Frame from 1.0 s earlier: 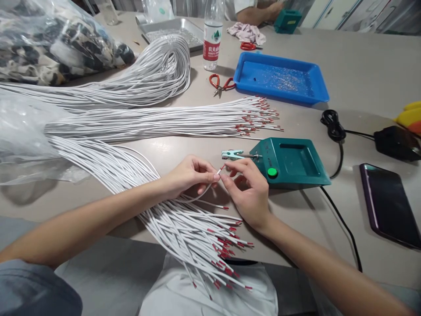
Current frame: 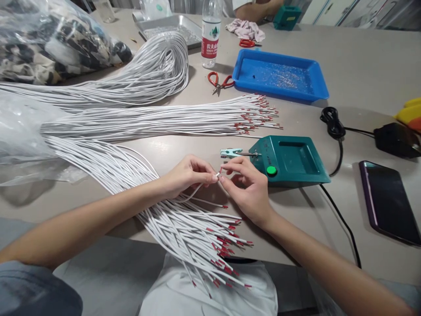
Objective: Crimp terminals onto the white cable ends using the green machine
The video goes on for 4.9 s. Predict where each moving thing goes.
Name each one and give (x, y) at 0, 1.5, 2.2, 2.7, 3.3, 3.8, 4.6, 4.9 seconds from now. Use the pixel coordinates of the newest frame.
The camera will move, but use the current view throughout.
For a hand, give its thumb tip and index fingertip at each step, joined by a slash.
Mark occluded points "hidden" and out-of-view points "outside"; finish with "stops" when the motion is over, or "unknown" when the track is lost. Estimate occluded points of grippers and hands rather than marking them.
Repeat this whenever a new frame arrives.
white cable with red tip: (192, 195) (192, 195) (197, 196) (195, 199) (191, 207) (190, 202) (185, 202) (190, 190)
left hand: (220, 179)/(215, 183) (221, 169)/(218, 178) (224, 180)/(218, 184) (226, 183)/(215, 184) (207, 177)/(218, 180) (220, 174)/(215, 179) (211, 180)/(215, 182) (213, 163)/(214, 164)
right hand: (221, 176)/(220, 169) (230, 173)/(224, 161) (225, 172)/(221, 175) (222, 179)/(219, 178) (220, 182)/(223, 191) (234, 174)/(225, 161) (217, 181)/(223, 191) (236, 164)/(234, 149)

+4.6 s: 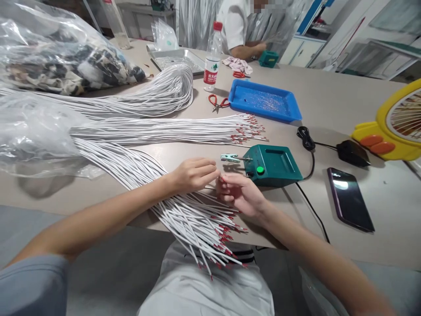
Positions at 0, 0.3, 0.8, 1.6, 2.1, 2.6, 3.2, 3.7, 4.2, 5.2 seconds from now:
white cable with red tip: (194, 193) (196, 186) (192, 188) (192, 188) (191, 188) (190, 197) (190, 226) (199, 254) (178, 209) (149, 148)
left hand: (215, 176)/(217, 179) (215, 164)/(215, 166) (214, 163)/(217, 158) (216, 166)/(215, 164) (215, 165)/(214, 160) (222, 168)/(229, 167) (231, 216)/(235, 216) (246, 237)/(245, 232) unknown
right hand: (220, 175)/(224, 184) (234, 164)/(232, 153) (234, 161)/(236, 159) (229, 165)/(232, 167) (236, 150)/(233, 150) (224, 181)/(216, 180) (223, 183)/(214, 181) (221, 184)/(211, 183) (217, 181)/(208, 181) (216, 183)/(207, 182)

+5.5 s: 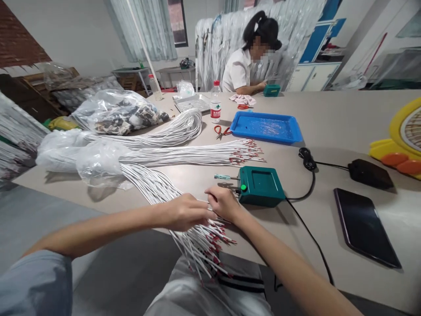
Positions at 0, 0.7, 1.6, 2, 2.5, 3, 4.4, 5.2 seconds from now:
left hand: (204, 216)/(213, 215) (213, 187)/(212, 189) (213, 193)/(209, 196) (214, 193)/(208, 195) (214, 193)/(208, 195) (215, 195)/(208, 197) (214, 186)/(208, 193) (213, 186)/(210, 195)
right hand: (210, 196)/(203, 195) (213, 184)/(211, 184) (214, 191)/(213, 180) (213, 189)/(212, 182) (214, 190)/(214, 188) (214, 188)/(218, 176) (216, 187)/(216, 175) (215, 187)/(213, 181)

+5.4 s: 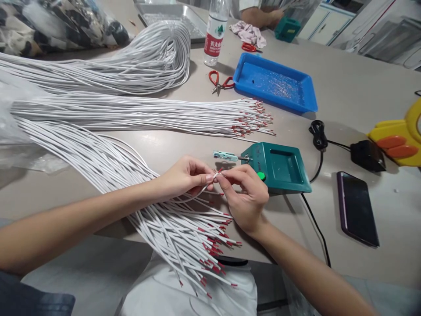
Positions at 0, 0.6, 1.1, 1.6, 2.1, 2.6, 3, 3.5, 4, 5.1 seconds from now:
white cable with red tip: (193, 197) (192, 196) (192, 197) (190, 201) (187, 195) (185, 204) (185, 200) (180, 186) (177, 186) (181, 188)
left hand: (222, 178)/(215, 186) (223, 179)/(212, 185) (221, 180)/(210, 184) (223, 183)/(214, 193) (212, 174)/(208, 180) (219, 182)/(210, 189) (208, 176)/(209, 180) (206, 156)/(211, 152) (207, 155)/(209, 146) (206, 164)/(209, 157)
right hand: (221, 178)/(220, 175) (230, 169)/(218, 167) (223, 175)/(217, 177) (222, 181)/(221, 186) (220, 179)/(218, 179) (224, 180)/(217, 179) (214, 183)/(216, 191) (233, 158)/(231, 159) (232, 158)/(235, 155) (227, 154)/(230, 150)

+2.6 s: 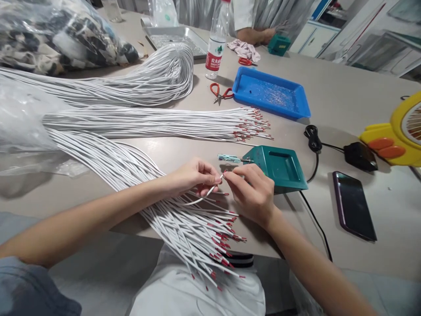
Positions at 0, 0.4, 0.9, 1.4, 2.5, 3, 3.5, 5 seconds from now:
white cable with red tip: (196, 201) (197, 198) (189, 187) (187, 187) (190, 188) (189, 188) (194, 215) (143, 124)
left hand: (226, 180)/(218, 187) (216, 176)/(216, 179) (212, 159)/(216, 155) (213, 158)/(214, 150) (213, 166)/(214, 160) (217, 160)/(218, 153) (226, 218)/(256, 220) (165, 122)/(166, 128)
right hand: (230, 179)/(223, 178) (222, 181)/(223, 189) (236, 160)/(234, 161) (235, 161)/(238, 158) (231, 157)/(233, 154) (241, 165)/(231, 159) (219, 195)/(209, 194) (223, 187)/(212, 185)

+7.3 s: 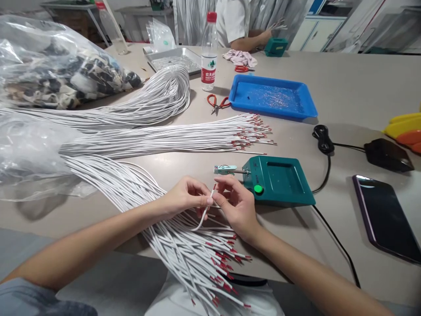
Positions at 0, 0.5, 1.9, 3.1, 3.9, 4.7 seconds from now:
white cable with red tip: (199, 226) (198, 225) (193, 228) (191, 229) (190, 230) (183, 225)
left hand: (216, 202)/(213, 205) (216, 200)/(213, 204) (214, 202)/(209, 201) (217, 204)/(209, 203) (217, 203)/(210, 203) (211, 189)/(206, 193)
right hand: (214, 193)/(213, 182) (215, 193)/(215, 186) (216, 192)/(215, 181) (218, 191)/(215, 184) (215, 192)/(219, 199) (212, 192)/(216, 200)

